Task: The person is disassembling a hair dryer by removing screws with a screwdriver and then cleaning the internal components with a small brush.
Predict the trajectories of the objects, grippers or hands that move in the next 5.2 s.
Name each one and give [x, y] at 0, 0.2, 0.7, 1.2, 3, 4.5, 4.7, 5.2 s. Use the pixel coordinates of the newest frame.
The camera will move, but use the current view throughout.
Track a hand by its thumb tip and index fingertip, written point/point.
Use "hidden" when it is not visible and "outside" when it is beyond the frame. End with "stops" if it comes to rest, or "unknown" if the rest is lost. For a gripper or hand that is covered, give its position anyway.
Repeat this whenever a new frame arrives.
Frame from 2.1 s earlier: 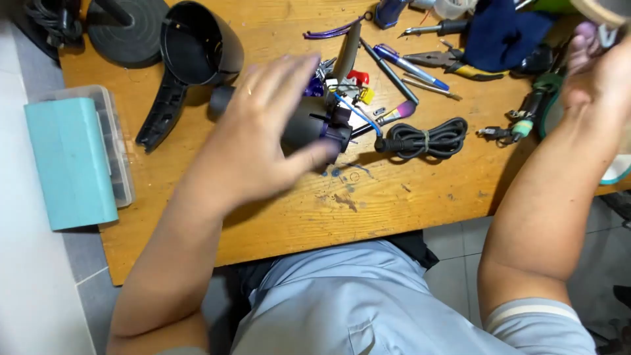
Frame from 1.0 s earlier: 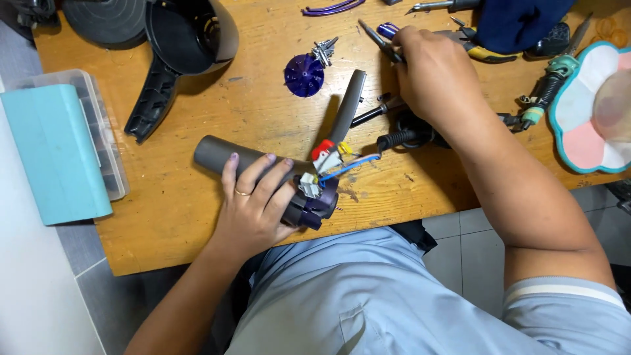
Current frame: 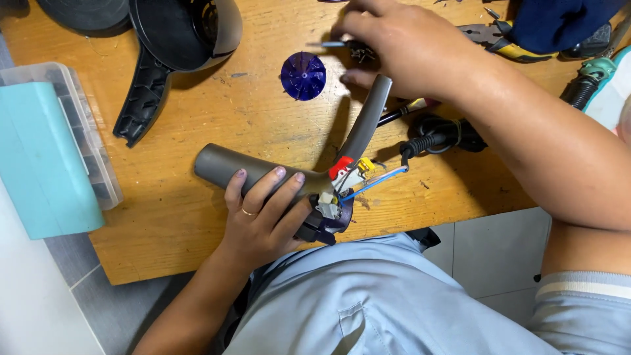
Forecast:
grey hair dryer body with purple motor and wiring: [288, 189] [287, 190] [291, 190] [291, 193] [297, 180] stops
slim grey precision screwdriver: [353, 44] [371, 39] [395, 25] [433, 18] [398, 28] [445, 47] [437, 55] [433, 158]
small silver screw: hidden hidden hidden hidden hidden [404, 50] [400, 64] [342, 94]
left hand: [331, 234]/[305, 206] [330, 232]/[307, 204] [321, 240]/[314, 198] [315, 223]/[312, 201] [372, 69]/[369, 27] [390, 36]/[385, 30] [396, 74]/[402, 51] [330, 96]/[335, 84]
right hand: [350, 79]/[341, 34] [370, 73]/[360, 28] [385, 32]/[384, 37] [419, 31]/[418, 16] [389, 45]/[389, 29] [412, 48]/[448, 14] [399, 59]/outside [422, 135]/[422, 113]

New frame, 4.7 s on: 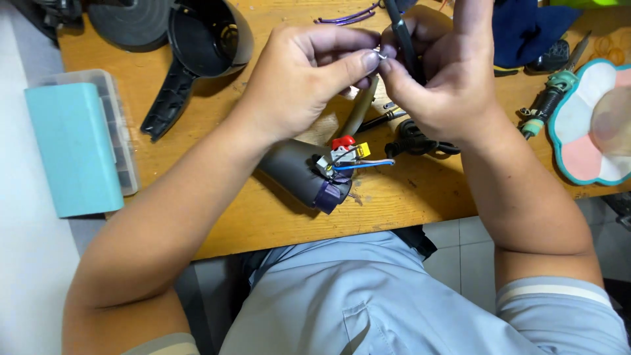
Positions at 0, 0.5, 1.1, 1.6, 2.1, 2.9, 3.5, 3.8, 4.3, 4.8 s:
grey hair dryer body with purple motor and wiring: [299, 172] [299, 172] [299, 172] [299, 172] [294, 166] [297, 170] [305, 180] [312, 183] [320, 176] [318, 176]
slim grey precision screwdriver: [404, 41] [402, 105] [390, 115] [392, 126] [454, 163] [455, 212] [445, 203] [416, 219] [421, 214] [410, 205]
small silver screw: [381, 56] [333, 72] [338, 95] [340, 99] [415, 132] [400, 193] [372, 179] [343, 202] [354, 192] [348, 185]
left hand: [376, 61]/[381, 45] [323, 72]/[328, 65] [334, 91]/[335, 87] [345, 111]/[350, 80] [353, 235]/[297, 167] [340, 224]/[305, 147] [303, 264]/[288, 153] [325, 265]/[317, 143] [355, 254]/[327, 144] [356, 250]/[327, 146]
right hand: [382, 55]/outside [398, 107]/[396, 86] [400, 119]/[388, 106] [399, 131]/[395, 114] [454, 166]/[457, 154] [460, 213]/[457, 202] [462, 213]/[449, 210] [435, 229]/[416, 225] [446, 228]/[418, 218] [435, 217]/[408, 210]

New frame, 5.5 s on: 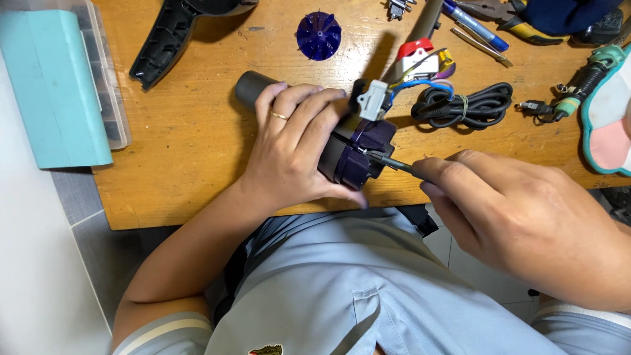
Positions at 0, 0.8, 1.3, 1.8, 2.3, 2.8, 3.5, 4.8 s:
grey hair dryer body with purple motor and wiring: [325, 136] [305, 131] stops
slim grey precision screwdriver: [420, 173] [397, 173] [393, 179] [395, 178] [394, 178] [397, 178] [385, 162] [389, 166]
left hand: [372, 211]/[343, 102] [363, 190]/[325, 120] [361, 175]/[327, 119] [362, 178]/[328, 119] [361, 175]/[328, 117] stops
right hand: [435, 193]/[433, 172] [391, 175]/[397, 164] [386, 185]/[403, 172] [383, 188]/[405, 171] [386, 183]/[403, 177] [386, 183]/[402, 175] [388, 173]/[395, 171] [389, 172]/[396, 165]

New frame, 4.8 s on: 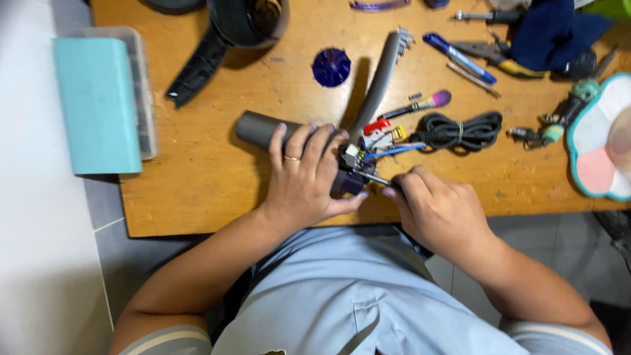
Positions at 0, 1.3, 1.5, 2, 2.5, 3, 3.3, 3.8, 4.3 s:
slim grey precision screwdriver: [394, 184] [395, 185] [397, 185] [396, 187] [398, 188] [397, 190] [393, 187] [405, 195] [396, 192]
left hand: [365, 193]/[343, 137] [365, 192]/[345, 137] [366, 192]/[346, 138] [365, 194]/[346, 139] [350, 195]/[347, 140] [348, 186]/[347, 141] [351, 186]/[343, 137] stops

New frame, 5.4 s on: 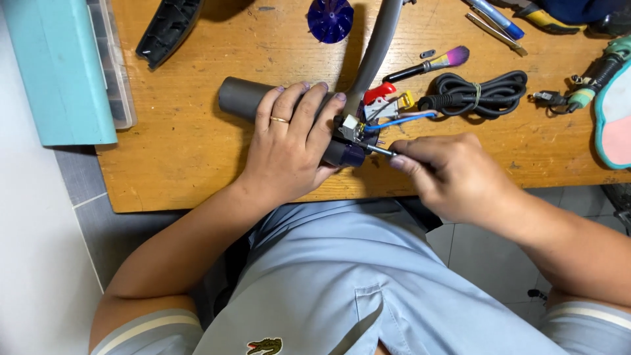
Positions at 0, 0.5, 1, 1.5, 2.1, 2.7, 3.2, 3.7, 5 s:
slim grey precision screwdriver: [398, 156] [401, 151] [401, 149] [401, 143] [400, 147] [398, 150] [395, 151] [432, 160] [417, 161]
left hand: [353, 150]/[342, 98] [338, 147]/[336, 94] [334, 136]/[338, 95] [332, 136]/[337, 92] [327, 137]/[337, 96] [330, 134]/[336, 99] [327, 131]/[340, 103] [335, 184]/[310, 80] [333, 192]/[317, 87]
right hand: [400, 158]/[392, 154] [410, 155]/[404, 139] [403, 151]/[400, 153] [411, 148]/[409, 137] [395, 148]/[399, 157] [400, 151]/[398, 159] [396, 147]/[409, 174] [449, 166]/[437, 146] [428, 163]/[403, 144]

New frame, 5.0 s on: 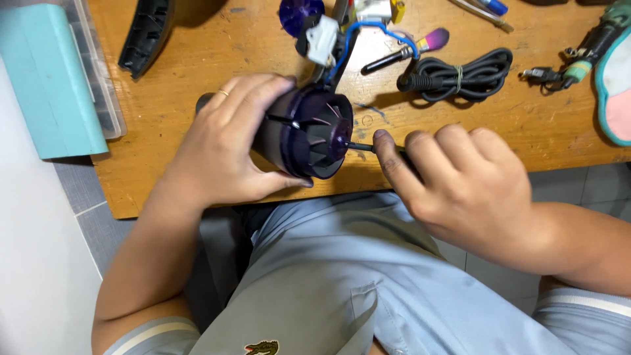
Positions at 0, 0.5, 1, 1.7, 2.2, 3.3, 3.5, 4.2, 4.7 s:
grey hair dryer body with purple motor and wiring: [284, 130] [290, 134] [295, 131] [270, 121] [239, 131] [216, 104] [238, 119] [240, 121] [253, 106]
slim grey precision screwdriver: [396, 151] [374, 150] [381, 135] [394, 139] [423, 22] [415, 23] stops
small silver screw: hidden hidden hidden hidden hidden [239, 150] [258, 164] [251, 165] [260, 148]
coiled black power cord: [459, 78] [459, 78] [459, 78] [459, 78] [459, 78] [473, 85] [466, 91] [470, 98] [453, 108]
left hand: [314, 188]/[288, 84] [321, 180]/[296, 93] [331, 155]/[303, 103] [306, 166]/[269, 74] [267, 194]/[253, 80] [190, 164]/[252, 49] [202, 168]/[259, 66] [188, 166]/[265, 63] [264, 1]/[268, 20]
right hand: [406, 153]/[381, 135] [383, 145]/[375, 136] [379, 141]/[381, 129] [394, 148]/[387, 131] [423, 28]/[417, 13] [445, 76]/[436, 41] [476, 72]/[464, 55] [402, 118]/[417, 70] [406, 113]/[420, 68]

